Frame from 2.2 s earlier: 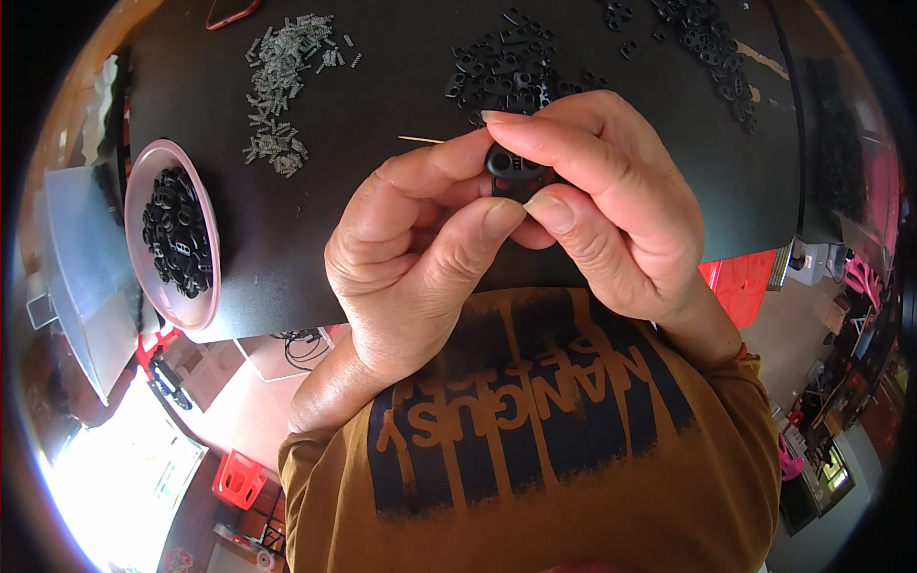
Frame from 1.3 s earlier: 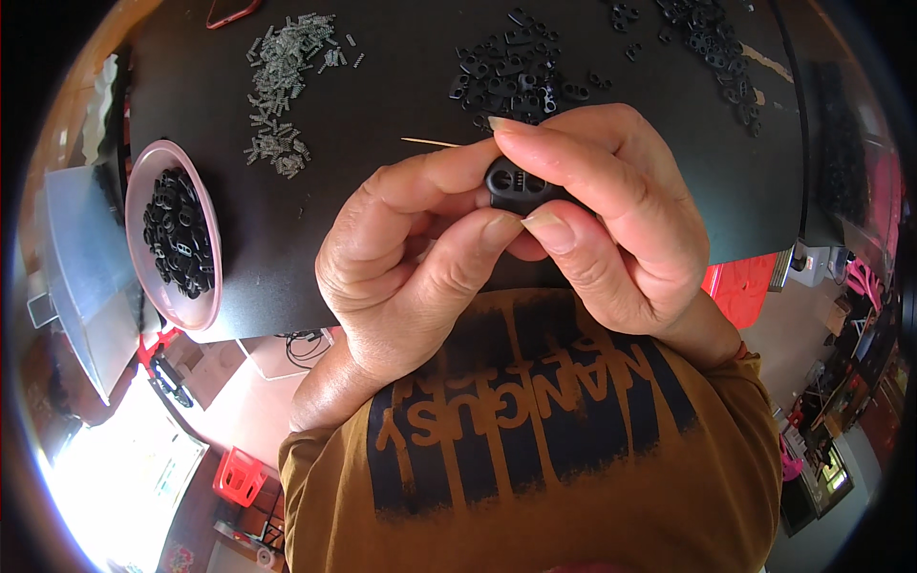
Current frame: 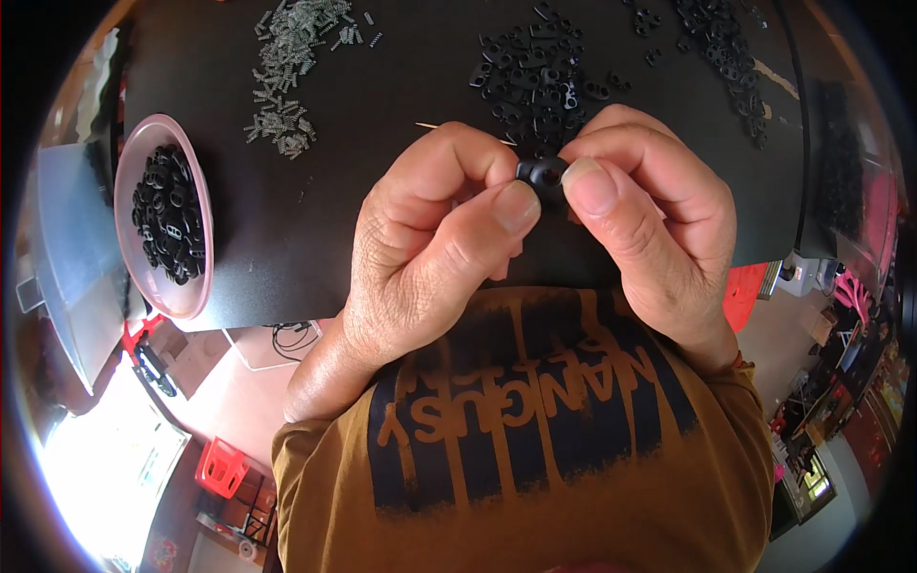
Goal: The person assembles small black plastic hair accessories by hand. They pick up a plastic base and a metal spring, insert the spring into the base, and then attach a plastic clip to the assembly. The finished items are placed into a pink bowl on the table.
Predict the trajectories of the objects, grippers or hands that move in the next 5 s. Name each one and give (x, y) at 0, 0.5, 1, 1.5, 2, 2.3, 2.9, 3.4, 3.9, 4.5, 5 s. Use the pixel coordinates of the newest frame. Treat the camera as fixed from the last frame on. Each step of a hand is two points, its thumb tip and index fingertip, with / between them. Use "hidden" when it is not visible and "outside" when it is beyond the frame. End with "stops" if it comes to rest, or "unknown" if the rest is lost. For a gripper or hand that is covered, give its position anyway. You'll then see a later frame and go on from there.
black oval plastic shell: (549, 176) (538, 189) (533, 199) (538, 202) (539, 207) (572, 187) (570, 189) (567, 171) (565, 195) (561, 186) (547, 180)
black two-hole plastic insert: (526, 172) (516, 182) (508, 195) (509, 201) (511, 208) (508, 193) (513, 195) (502, 186) (520, 190) (523, 189) (521, 178)
small metal spring: hidden hidden hidden hidden hidden (534, 193) (538, 191) (526, 181) (537, 190) (541, 189) (551, 181)
left hand: (520, 195)/(507, 199) (499, 196)/(498, 215) (496, 210)/(491, 226) (503, 218)/(492, 229) (489, 211)/(489, 226) (480, 184)/(497, 200) (487, 197)/(498, 209) (470, 186)/(492, 202) (490, 190)/(506, 202) (500, 200)/(501, 207) (507, 200)/(507, 207)
right hand: (578, 188)/(565, 183) (570, 198)/(568, 223) (552, 217)/(560, 228) (556, 216)/(553, 226) (556, 215)/(556, 236) (589, 205)/(558, 230) (588, 200)/(552, 218) (581, 201)/(538, 142) (590, 239)/(549, 158) (571, 217)/(544, 140) (569, 208)/(524, 140)

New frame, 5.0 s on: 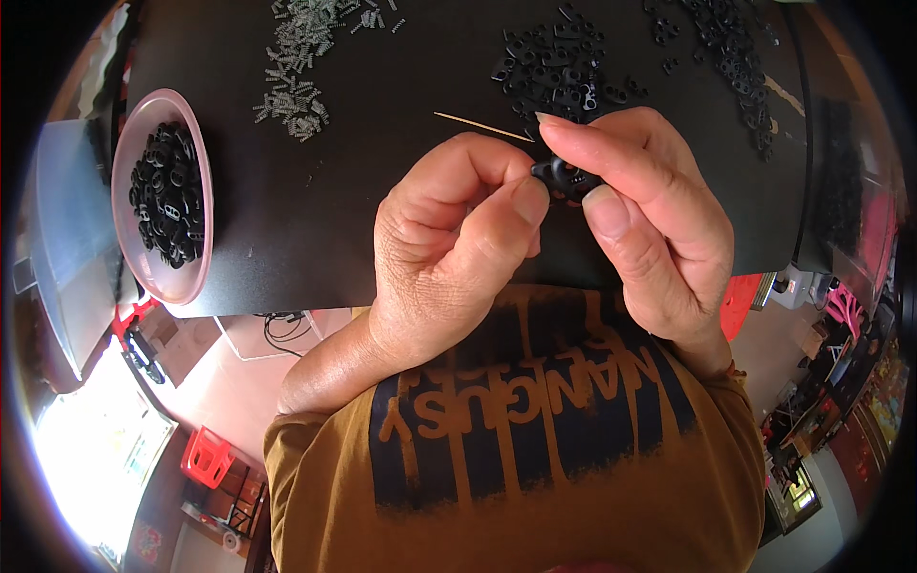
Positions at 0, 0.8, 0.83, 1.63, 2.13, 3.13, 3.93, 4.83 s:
black oval plastic shell: (575, 178) (564, 169) (564, 171) (547, 158) (557, 168) (552, 167) (539, 169) (514, 187)
small metal spring: (576, 179) hidden hidden hidden (558, 168) (554, 165) (541, 169) hidden
left hand: (528, 195)/(528, 202) (551, 214)/(540, 210) (550, 215)/(540, 214) (519, 182)/(520, 206) (528, 189)/(547, 187) (530, 214)/(517, 133) (523, 207)/(510, 150) (499, 210)/(507, 157)
right hand: (594, 207)/(554, 136) (597, 188)/(558, 139) (597, 189)/(558, 140) (585, 165)/(548, 125) (573, 215)/(551, 130) (578, 209)/(541, 122) (564, 197)/(528, 129) (525, 211)/(508, 144)

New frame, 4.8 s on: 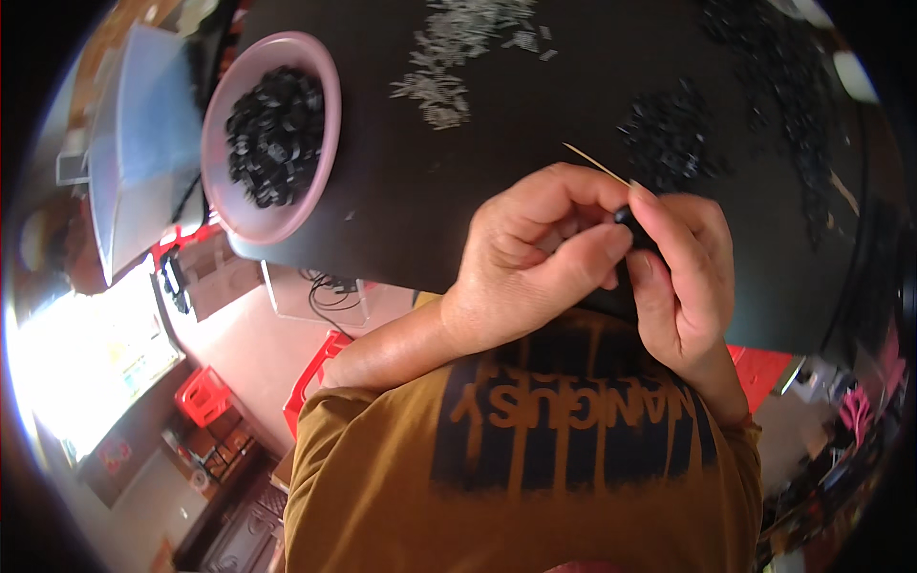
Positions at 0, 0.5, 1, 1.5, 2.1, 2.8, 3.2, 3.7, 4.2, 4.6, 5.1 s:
small metal spring: hidden hidden hidden (628, 164) (666, 252) (722, 229) (730, 208) (719, 208) (714, 210) (705, 212) (694, 215)
black two-hole plastic insert: hidden hidden hidden (730, 165) (730, 165) (744, 167) (705, 195) (706, 203) (707, 203) (700, 207) (698, 209)
left hand: (613, 242)/(629, 200) (233, 160)/(200, 143) (543, 64)/(542, 53) (595, 153)/(627, 154) (712, 157)/(724, 145) (727, 159)/(737, 151) (694, 205)/(697, 162) (702, 213)/(700, 171) (705, 217)/(706, 174) (688, 223)/(701, 198) (685, 208)/(687, 184)
right hand: (633, 248)/(645, 193) (619, 250)/(623, 202) (612, 271)/(618, 232) (685, 216)/(663, 207) (677, 272)/(675, 262) (730, 256)/(728, 237) (755, 220)/(730, 203) (742, 223)/(721, 204) (733, 225)/(717, 208) (716, 233)/(710, 213) (701, 238)/(703, 210)

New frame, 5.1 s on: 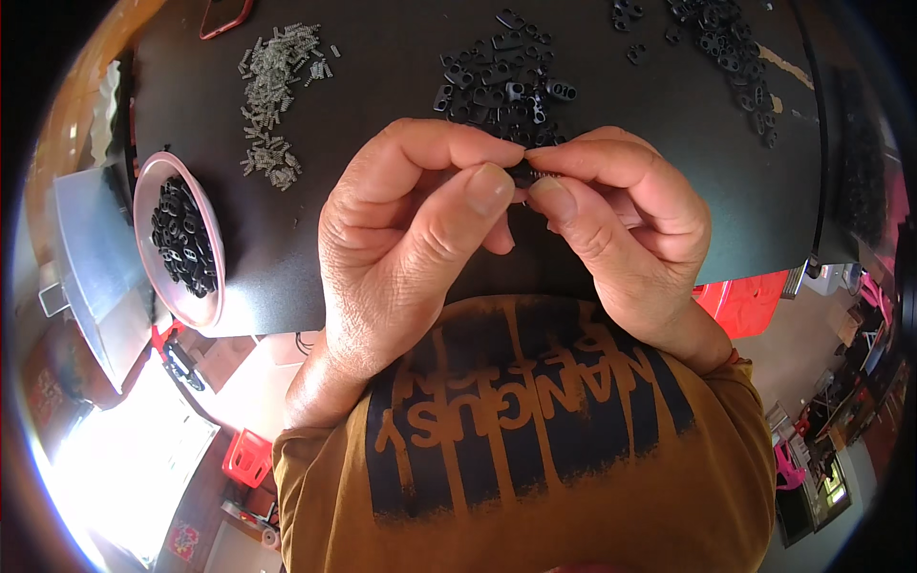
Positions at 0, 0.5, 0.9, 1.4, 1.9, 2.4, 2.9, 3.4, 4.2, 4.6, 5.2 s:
small metal spring: (533, 176) (538, 181) (527, 187) (500, 191) (478, 182) (483, 148) (513, 168) (511, 175) (504, 170) (496, 169) (506, 167)
black two-hole plastic insert: (517, 173) (520, 172) (514, 188) (475, 191) (450, 180) (455, 149) (483, 164) (488, 173) (485, 181) (488, 194) (504, 197)
black oval plastic shell: (560, 90) (560, 90) (560, 90) (562, 91) (548, 115) (517, 184) (545, 170) (539, 169) (502, 170) (493, 169) (501, 169)
left hand: (492, 184)/(495, 149) (501, 206)/(498, 149) (503, 215)/(507, 166) (469, 207)/(456, 160) (437, 190)/(437, 128) (434, 168)/(439, 101) (472, 185)/(469, 128) (480, 192)/(472, 139) (475, 209)/(465, 129) (485, 238)/(472, 119) (491, 250)/(485, 135)
right hand: (556, 198)/(542, 165) (554, 204)/(551, 176) (540, 217)/(541, 195) (576, 105)/(579, 83) (568, 130)/(552, 69) (548, 210)/(523, 150) (584, 209)/(567, 126) (580, 175)/(545, 138) (539, 210)/(492, 138) (509, 225)/(469, 125) (529, 222)/(499, 125)

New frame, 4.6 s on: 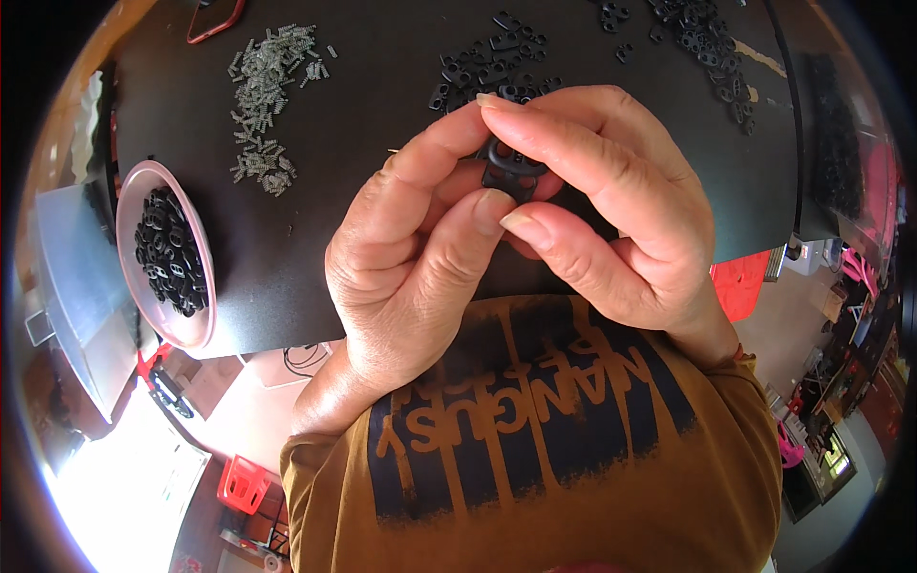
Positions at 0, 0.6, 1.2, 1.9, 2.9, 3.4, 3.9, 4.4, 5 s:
black oval plastic shell: (516, 156) (526, 156) (516, 177) (502, 179) hidden hidden hidden hidden hidden
small metal spring: hidden hidden hidden hidden hidden hidden (465, 120) (548, 159) (558, 144)
black two-hole plastic insert: hidden hidden hidden hidden hidden hidden outside outside (503, 18)
left hand: (506, 225)/(487, 111) (514, 238)/(504, 125) (509, 230)/(497, 150) (498, 215)/(496, 150) (271, 104)/(270, 81) (327, 59)/(323, 44) (441, 136)/(449, 104) (511, 163)/(531, 134) (486, 22)/(494, 2)
right hand: (529, 212)/(493, 113) (549, 208)/(518, 114) (550, 207)/(518, 143) (535, 205)/(517, 146) (517, 222)/(499, 194) (508, 240)/(501, 206) (543, 177)/(514, 136) (593, 155)/(547, 154) (580, 146)/(559, 151)

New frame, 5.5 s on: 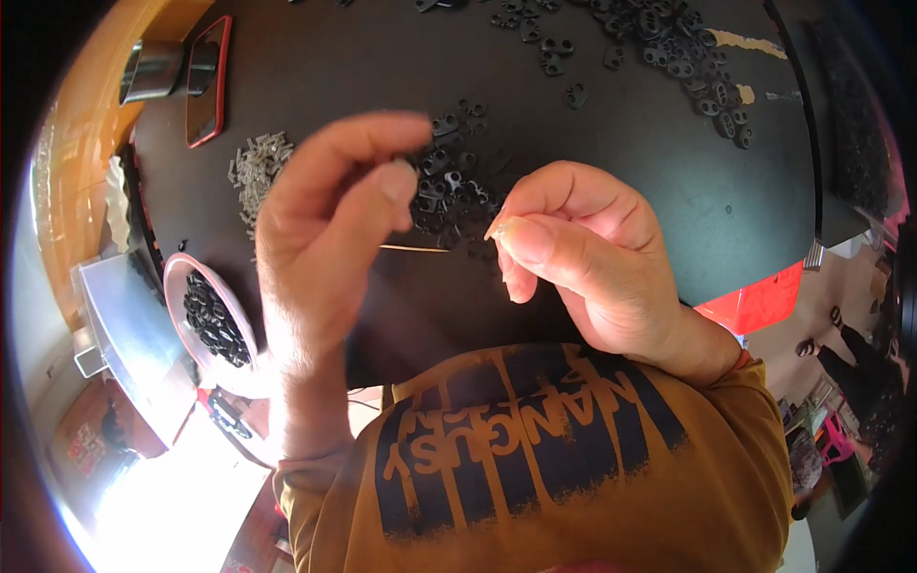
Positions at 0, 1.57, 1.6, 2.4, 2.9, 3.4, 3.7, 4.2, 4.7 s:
small metal spring: (490, 233) hidden hidden (480, 259) (502, 251) (461, 250) (454, 255) (468, 259) (484, 263)
black two-hole plastic insert: (417, 155) (446, 259) (445, 259) (455, 258) (472, 253) (448, 246) (438, 261) (448, 281) (462, 269)
left hand: (400, 168)/(403, 130) (426, 263)/(435, 248) (426, 263)/(435, 249) (439, 269)/(446, 257) (453, 275)/(456, 270) (457, 260)/(446, 249) (452, 274)/(441, 246) (450, 284)/(440, 266) (456, 278)/(466, 253)
right hand: (523, 233)/(507, 232) (489, 264)/(476, 251) (490, 264)/(477, 251) (495, 269)/(485, 250) (503, 258)/(499, 241) (473, 261)/(478, 247) (464, 269)/(475, 259) (478, 289)/(482, 280) (763, 126)/(772, 111)

